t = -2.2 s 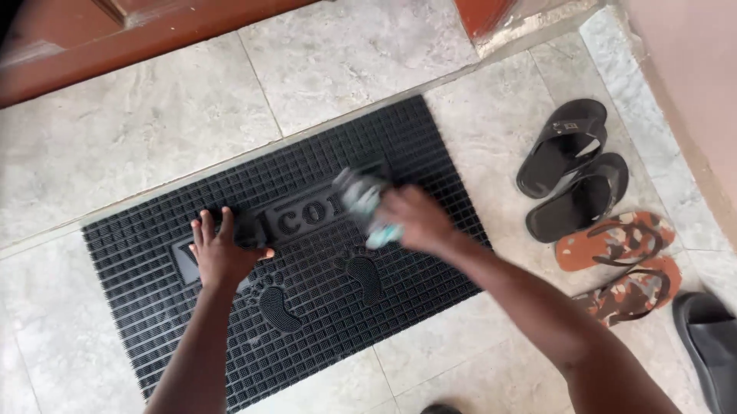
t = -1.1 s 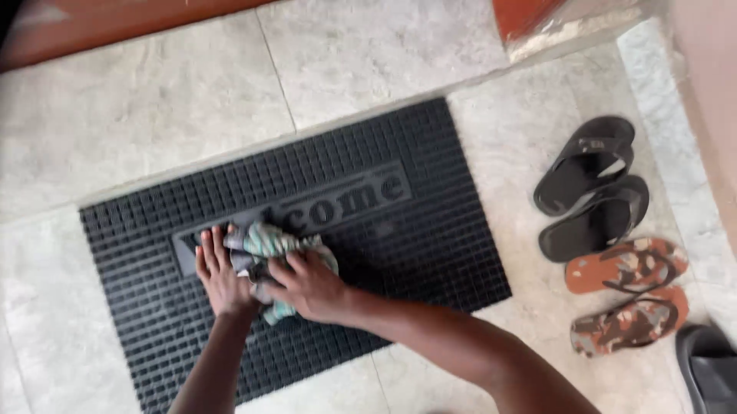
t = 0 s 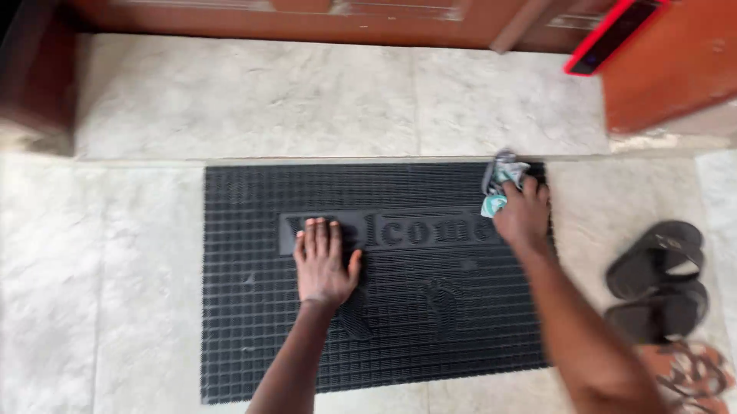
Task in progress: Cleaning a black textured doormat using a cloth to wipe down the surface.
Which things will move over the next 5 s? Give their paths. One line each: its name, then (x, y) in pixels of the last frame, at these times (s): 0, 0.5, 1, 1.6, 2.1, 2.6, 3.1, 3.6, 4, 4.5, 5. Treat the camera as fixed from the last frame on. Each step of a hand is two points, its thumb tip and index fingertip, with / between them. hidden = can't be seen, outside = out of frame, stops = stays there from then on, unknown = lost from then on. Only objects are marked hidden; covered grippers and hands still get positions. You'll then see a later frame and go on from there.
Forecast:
teal and grey patterned cloth: (503, 182) (468, 199) (215, 221) (335, 169) (477, 177) (241, 228) (453, 232) (427, 273) (331, 288) (412, 306) (230, 350)
left hand: (355, 251)/(327, 222) (266, 259)/(236, 233) (256, 262)/(219, 234) (248, 248)/(209, 229) (250, 248)/(213, 227) (251, 250)/(222, 225) (246, 263)/(229, 226) (230, 278)/(241, 227) (212, 274)/(224, 231) (217, 275)/(226, 229) (229, 269)/(234, 225)
right hand: (494, 207)/(492, 188) (464, 214)/(461, 209) (234, 253)/(228, 236) (311, 206)/(311, 179) (473, 197)/(475, 179) (251, 264)/(243, 239) (435, 253)/(448, 233) (424, 289)/(423, 276) (314, 322)/(314, 297) (412, 320)/(415, 303) (224, 393)/(209, 375)

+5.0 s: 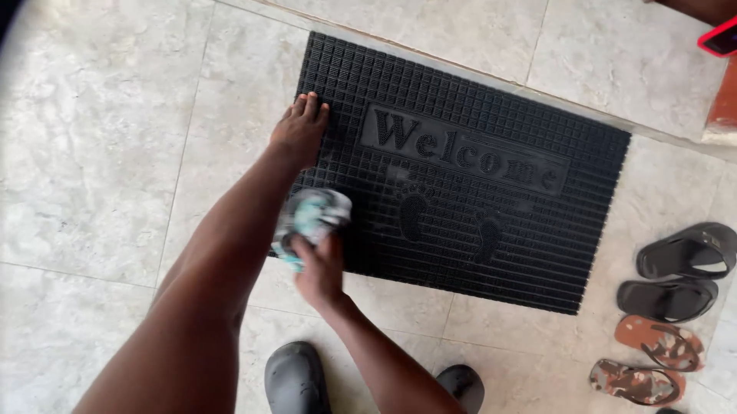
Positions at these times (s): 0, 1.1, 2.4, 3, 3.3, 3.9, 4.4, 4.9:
teal and grey patterned cloth: (312, 221) (580, 177) (356, 52) (408, 34) (346, 103) (344, 102) (342, 140) hidden
left hand: (309, 147)/(324, 103) (297, 141)/(318, 98) (305, 152)/(316, 105) (406, 80)/(390, 29) (339, 148)/(326, 110) (328, 148)/(330, 109) (322, 157)/(321, 117) unknown
right hand: (300, 256)/(293, 237) (547, 200)/(571, 182) (318, 108)/(326, 67) (450, 152)/(464, 130) (449, 154)/(464, 130) (451, 158)/(465, 134) (466, 149)/(481, 127) (473, 158)/(490, 136)

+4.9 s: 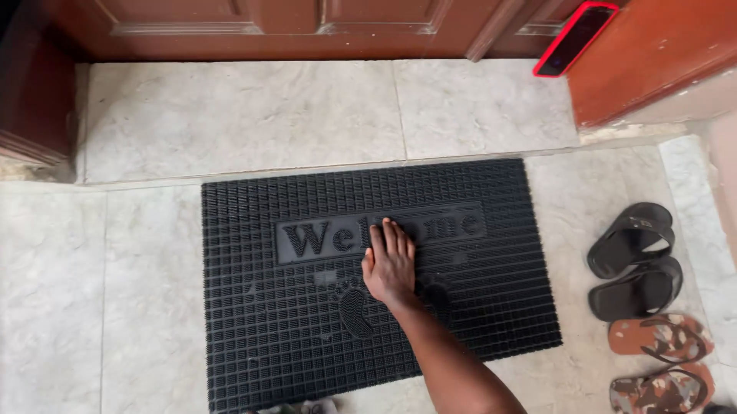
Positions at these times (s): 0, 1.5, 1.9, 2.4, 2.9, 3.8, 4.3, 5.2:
teal and grey patterned cloth: hidden (428, 212) (255, 261) (364, 214) (428, 208) (407, 202) (268, 297) (348, 227)
black rubber Welcome doormat: (380, 273) (380, 273) (380, 273) (380, 273) (380, 273) (380, 273) (380, 273) (400, 288)
right hand: (369, 248)/(376, 224) (415, 231)/(441, 197) (269, 290)/(249, 270) (340, 246)/(339, 218) (430, 231)/(425, 210) (409, 230)/(402, 205) (295, 341)/(279, 314) (350, 264)/(358, 239)

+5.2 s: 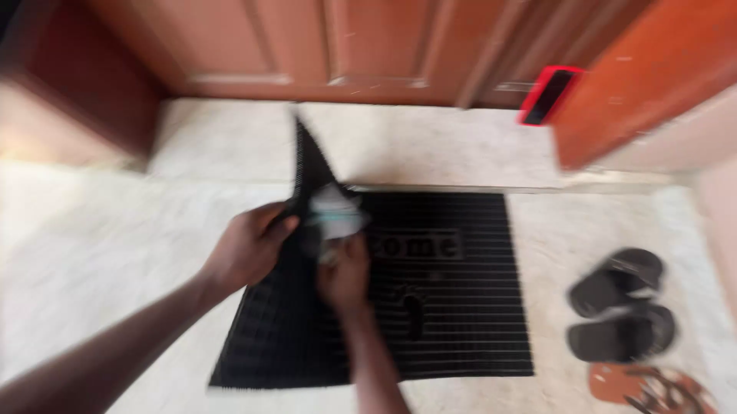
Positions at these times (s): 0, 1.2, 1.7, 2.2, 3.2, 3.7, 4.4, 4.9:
teal and grey patterned cloth: (335, 219) (362, 216) (330, 211) (343, 225) (344, 224) (380, 216) (396, 281) (465, 285)
black rubber Welcome doormat: (374, 282) (377, 292) (373, 284) (372, 284) (367, 278) (352, 275) (368, 273) (359, 272)
left hand: (297, 220)/(303, 211) (266, 209)/(264, 198) (280, 214)/(279, 203) (256, 204)/(258, 185) (280, 184)/(280, 168) (252, 173)/(252, 158) (229, 230)/(210, 195) (290, 233)/(250, 211)
right hand: (332, 250)/(342, 230) (343, 230)/(351, 211) (320, 218)/(321, 206) (334, 199)/(344, 180) (346, 230)/(353, 210) (386, 240)/(389, 227) (391, 299)/(407, 277) (446, 289)/(474, 275)

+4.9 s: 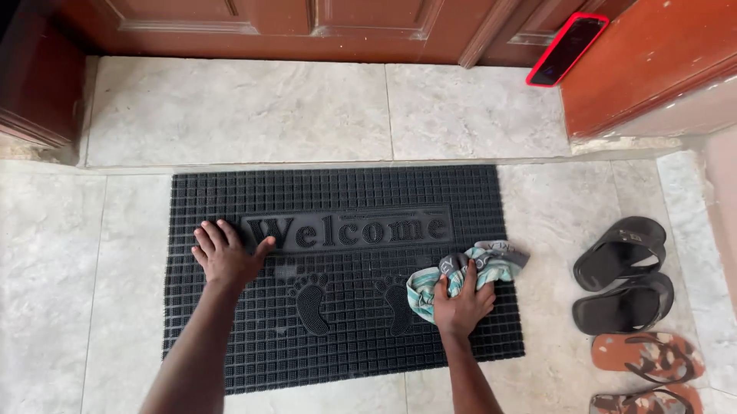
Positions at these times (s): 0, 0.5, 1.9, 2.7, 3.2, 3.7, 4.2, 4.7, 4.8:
teal and grey patterned cloth: (463, 273) (305, 254) (381, 186) (438, 244) (514, 187) (461, 226) (345, 233) (417, 174) (342, 199)
left hand: (268, 237)/(216, 217) (282, 241)/(226, 212) (286, 236)/(232, 213) (351, 279)/(299, 237) (355, 278)/(301, 234) (349, 274)/(298, 234) (357, 281)/(308, 238) (356, 283)/(299, 238) (356, 285)/(302, 239)
right hand: (443, 279)/(471, 262) (308, 290)/(306, 253) (350, 215)/(367, 190) (417, 282)/(414, 253) (492, 224)/(501, 200) (460, 236)/(464, 227) (372, 249)/(365, 240) (414, 197)/(422, 177) (357, 224)/(354, 217)

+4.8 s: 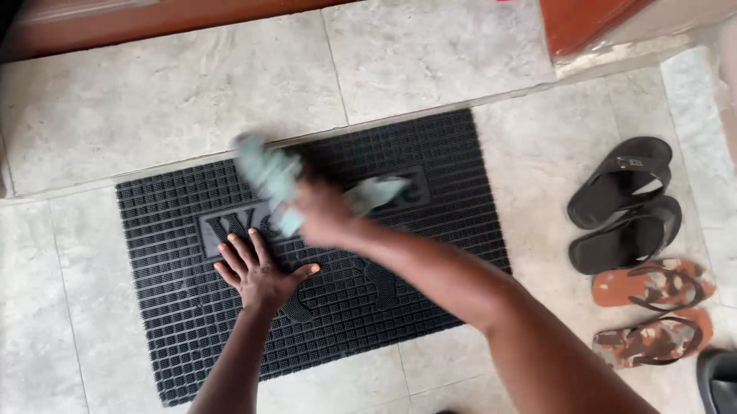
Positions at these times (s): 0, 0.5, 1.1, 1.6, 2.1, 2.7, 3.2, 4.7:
teal and grey patterned cloth: (282, 182) (433, 134) (450, 134) (435, 194) (405, 217) (361, 163) (450, 133) (389, 222)
right hand: (305, 207)/(300, 199) (427, 176)/(422, 155) (434, 187)/(429, 163) (443, 211)/(436, 200) (412, 218)/(400, 166) (358, 189)/(351, 176) (438, 141)/(442, 126) (412, 230)/(402, 210)

